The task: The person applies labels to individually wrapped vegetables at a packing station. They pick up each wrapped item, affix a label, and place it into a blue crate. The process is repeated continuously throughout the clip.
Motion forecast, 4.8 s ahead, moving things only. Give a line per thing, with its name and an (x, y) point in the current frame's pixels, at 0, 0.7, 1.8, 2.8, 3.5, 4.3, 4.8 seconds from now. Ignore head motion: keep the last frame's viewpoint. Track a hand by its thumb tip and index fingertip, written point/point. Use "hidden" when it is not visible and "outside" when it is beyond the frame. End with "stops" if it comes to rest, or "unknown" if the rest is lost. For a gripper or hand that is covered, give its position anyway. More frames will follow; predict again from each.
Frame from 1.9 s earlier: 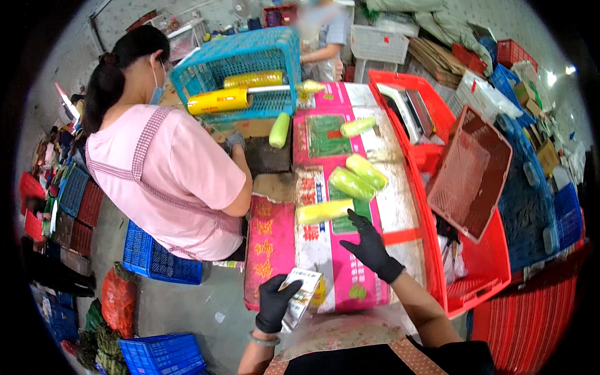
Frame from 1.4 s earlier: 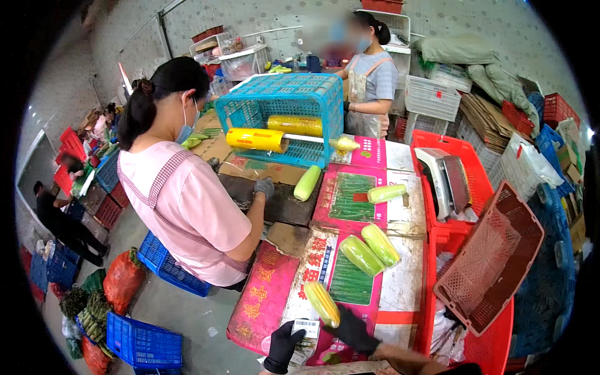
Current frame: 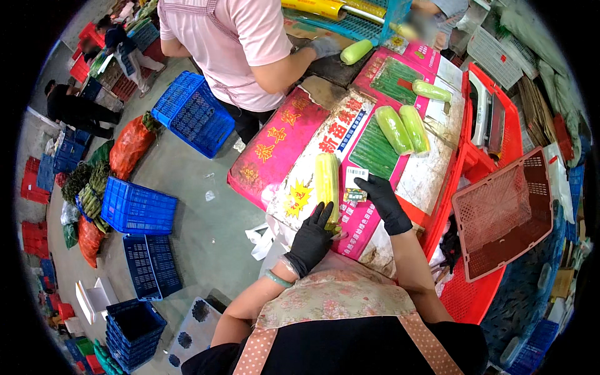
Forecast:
strip of barcode labels: hidden hidden (333, 235) (323, 235) (322, 235) (305, 238) (251, 200)
wrapped yellow-green corn cob: (327, 187) (326, 186) (326, 186) (321, 187) (315, 179) (316, 179) (339, 181)
barcode label: (356, 185) (343, 188) (339, 186) (325, 184) hidden hidden hidden
left hand: (335, 238)/(338, 218) (329, 240)/(337, 231) (329, 239)/(339, 226) (317, 242)/(315, 235) (318, 241)/(316, 232) (298, 241)/(303, 231) (246, 192)/(246, 183)
right hand: (358, 179)/(354, 175) (341, 184)/(338, 179) (338, 183)/(335, 179) (331, 179)/(330, 182) (314, 173)/(322, 168) (313, 184)/(318, 184) (344, 187)/(333, 191)

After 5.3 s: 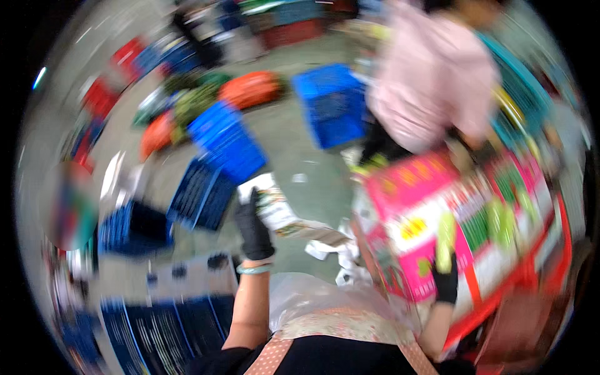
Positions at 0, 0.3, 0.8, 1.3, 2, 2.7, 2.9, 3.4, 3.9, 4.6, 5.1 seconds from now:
strip of barcode labels: (269, 202) (203, 275) (155, 372) outside stops
wrapped yellow-green corn cob: (446, 241) (361, 230) (115, 311) (157, 373) outside stops
barcode label: hidden hidden hidden (151, 374) outside outside outside outside outside outside hidden
left hand: (259, 200)/(258, 186) (197, 273)/(197, 265) (153, 373)/(152, 370) outside stops
right hand: (436, 264)/(446, 250) (370, 252)/(372, 232) (111, 306)/(124, 302) (154, 370)/(154, 363) (169, 371)/(160, 373) outside outside outside outside (176, 368)/(184, 364) outside

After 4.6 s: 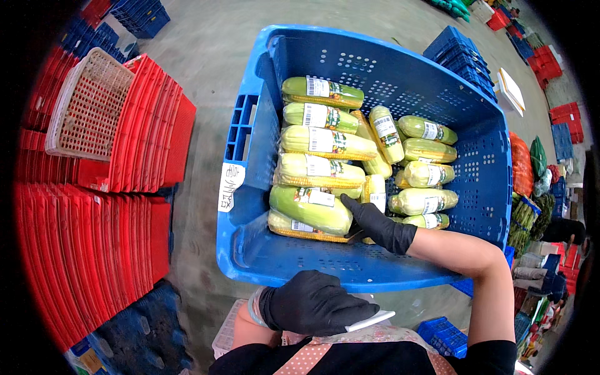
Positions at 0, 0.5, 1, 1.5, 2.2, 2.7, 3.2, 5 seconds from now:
wrapped yellow-green corn cob: (319, 172) (330, 173) (334, 168) (338, 163) (316, 174) (321, 161) stops
barcode label: (322, 167) hidden hidden hidden (323, 180) (328, 157) stops
wrapped pale yellow corn cob: (328, 142) (328, 142) (328, 142) (328, 142) (328, 142) (326, 135) (359, 119) (309, 192)
right hand: (339, 204)/(339, 212) (295, 187)/(287, 154) (297, 178)/(292, 154) (387, 147)/(381, 148) (348, 165)/(351, 175) (349, 137)/(364, 123) (362, 125)/(348, 87) (329, 214)/(319, 180)

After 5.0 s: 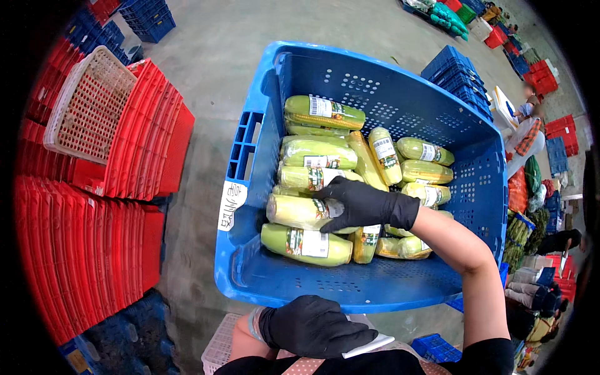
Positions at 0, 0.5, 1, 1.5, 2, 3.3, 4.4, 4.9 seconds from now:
strip of barcode labels: (367, 346) (368, 345) (368, 344) (367, 346) (367, 342) (358, 341) (326, 317) (317, 301)
wrapped light green corn cob: (319, 155) (320, 154) (332, 123) (316, 150) stops
wrapped dark green corn cob: (324, 112) (324, 112) (324, 112) (323, 112) (320, 120) (323, 124) stops
left hand: (339, 337)/(373, 329) (333, 338)/(373, 333) (329, 339)/(373, 330) (327, 338)/(367, 335) (332, 335)/(372, 330) (338, 337)/(356, 330) (333, 316)/(335, 304) (307, 295)/(299, 287)
right hand: (328, 234)/(318, 199) (342, 165)/(353, 147) (337, 142)/(341, 100) (314, 133)/(311, 106) (355, 129)/(353, 106) (288, 232)/(283, 193) (346, 215)/(346, 208) (370, 209)/(369, 185)

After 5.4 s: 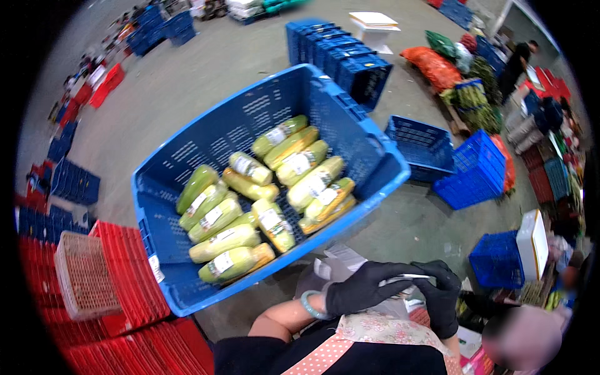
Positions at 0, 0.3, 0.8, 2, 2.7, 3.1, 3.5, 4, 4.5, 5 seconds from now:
strip of barcode labels: (405, 279) (463, 323) (454, 374) outside outside outside (443, 373) (463, 311) (273, 261) (314, 258)
wrapped green corn cob: hidden hidden outside outside outside outside outside (507, 332) (300, 136) (271, 126)
barcode label: hidden hidden outside outside outside outside outside (433, 336) (329, 135) hidden
left hand: (405, 286)/(417, 271) (458, 324)/(463, 321) (451, 374)/(454, 371) outside outside outside outside (465, 317)/(464, 306) (280, 271)/(270, 261) (305, 280)/(304, 248)
right hand: (413, 283)/(416, 265) (464, 334)/(469, 331) outside outside outside outside outside (499, 309)/(501, 300) (322, 159)/(308, 111) (280, 129)/(268, 121)

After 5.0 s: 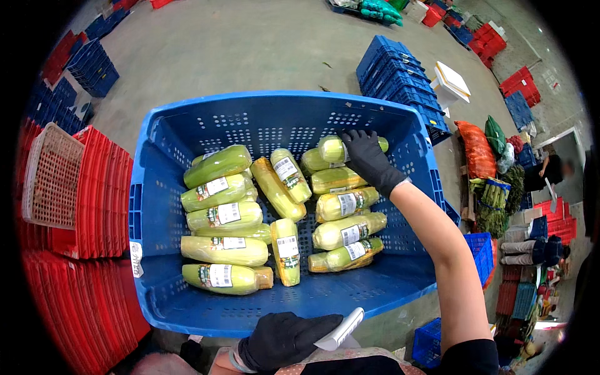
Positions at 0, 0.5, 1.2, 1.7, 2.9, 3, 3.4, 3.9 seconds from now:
strip of barcode labels: (340, 330) (341, 331) (343, 330) (342, 337) (311, 333) (308, 335) (313, 330) (308, 340)
wrapped green corn cob: (351, 148) (347, 147) (353, 170) (349, 146) (358, 146) stops
barcode label: hidden hidden (362, 170) (352, 143) (363, 144) stops
left hand: (318, 344)/(335, 317) (319, 345)/(338, 321) (321, 345)/(336, 318) (313, 347)/(337, 324) (304, 340)/(312, 326) (301, 344)/(307, 329) (306, 340)/(313, 318) (303, 340)/(303, 331)
right hand: (349, 152)/(342, 135) (346, 160)/(341, 133) (358, 148)/(355, 156) (345, 162)/(356, 135) (324, 334)/(313, 316) (326, 335)/(316, 318) (330, 334)/(326, 318) (326, 339)/(317, 325)

